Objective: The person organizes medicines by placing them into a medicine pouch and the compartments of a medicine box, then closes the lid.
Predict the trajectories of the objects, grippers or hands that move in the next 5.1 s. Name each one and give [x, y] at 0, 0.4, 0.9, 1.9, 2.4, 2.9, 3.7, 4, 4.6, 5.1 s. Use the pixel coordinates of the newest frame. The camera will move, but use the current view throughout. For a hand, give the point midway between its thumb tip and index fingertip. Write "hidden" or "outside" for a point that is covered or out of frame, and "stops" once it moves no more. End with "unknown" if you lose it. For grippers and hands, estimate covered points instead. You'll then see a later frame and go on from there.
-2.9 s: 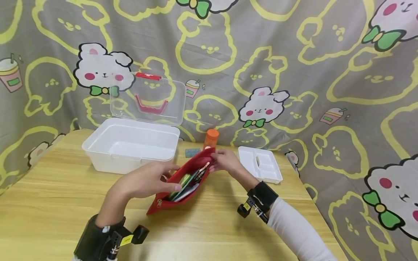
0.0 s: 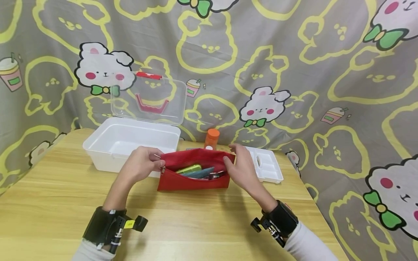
red zippered medicine pouch: [195, 170] [193, 170] [197, 169] [197, 169] [198, 169] [200, 168] [199, 168] [199, 168] [190, 174] [186, 171]
left hand: [165, 163] [164, 162] [164, 162] [167, 166] [166, 164] [167, 163] [165, 164] [164, 164] [158, 162] [154, 159]
right hand: [226, 153] [196, 165] [164, 182] [163, 174] [165, 170] [167, 168] [170, 170] [172, 170] [195, 167] [218, 165]

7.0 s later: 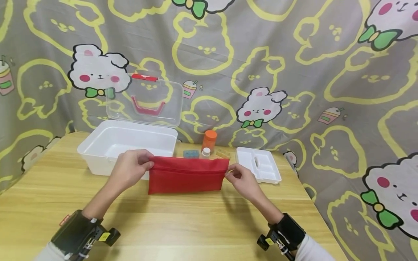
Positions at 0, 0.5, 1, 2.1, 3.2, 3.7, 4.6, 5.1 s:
red zippered medicine pouch: [187, 175] [188, 175] [187, 176] [186, 176] [173, 128] [161, 106] [136, 116] [131, 131]
left hand: [153, 164] [153, 173] [153, 176] [151, 178] [133, 121] [119, 94] [95, 102] [92, 120]
right hand: [226, 174] [223, 179] [222, 180] [223, 180] [214, 137] [200, 117] [173, 127] [166, 137]

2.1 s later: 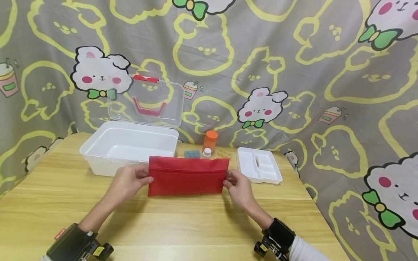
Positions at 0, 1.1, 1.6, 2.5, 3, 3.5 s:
red zippered medicine pouch: [187, 176] [174, 129] [162, 107] [138, 117] [133, 131] [132, 135]
left hand: [152, 178] [134, 122] [120, 96] [97, 103] [94, 121] [96, 125]
right hand: [224, 180] [214, 138] [201, 118] [174, 127] [168, 137] [164, 134]

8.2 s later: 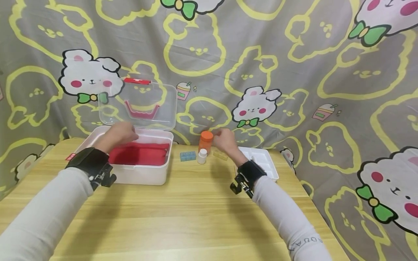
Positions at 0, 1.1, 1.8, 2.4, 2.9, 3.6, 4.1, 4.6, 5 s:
white compartment tray: [260, 161] [251, 164] [251, 170] [239, 179] [229, 184] [209, 186] [201, 188] stops
right hand: [218, 141] [258, 160] [258, 166] [241, 173] [229, 177] [210, 179] [202, 181] stops

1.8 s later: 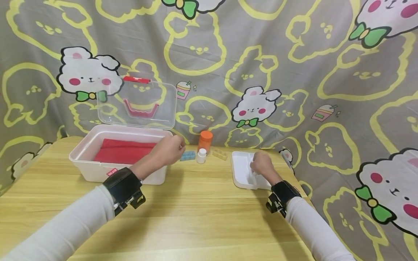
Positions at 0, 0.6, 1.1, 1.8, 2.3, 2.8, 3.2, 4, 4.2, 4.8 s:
white compartment tray: [251, 170] [239, 179] [228, 184] [209, 186] [201, 188] stops
left hand: [183, 148] [187, 159] [193, 170] [182, 180] [177, 181] stops
right hand: [257, 166] [240, 173] [229, 177] [209, 179] [201, 181] [199, 181] [199, 180] [213, 129] [207, 131] [205, 135]

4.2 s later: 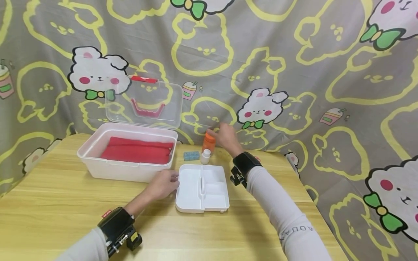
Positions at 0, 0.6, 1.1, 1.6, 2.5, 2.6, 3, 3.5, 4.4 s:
orange medicine bottle: [209, 142] [208, 142] [208, 141] [210, 136] [203, 138] [200, 140] [191, 159] [189, 177] [187, 187]
right hand: [212, 132] [209, 136] [211, 138] [211, 129] [205, 128] [202, 131] [192, 148] [191, 163] [188, 175]

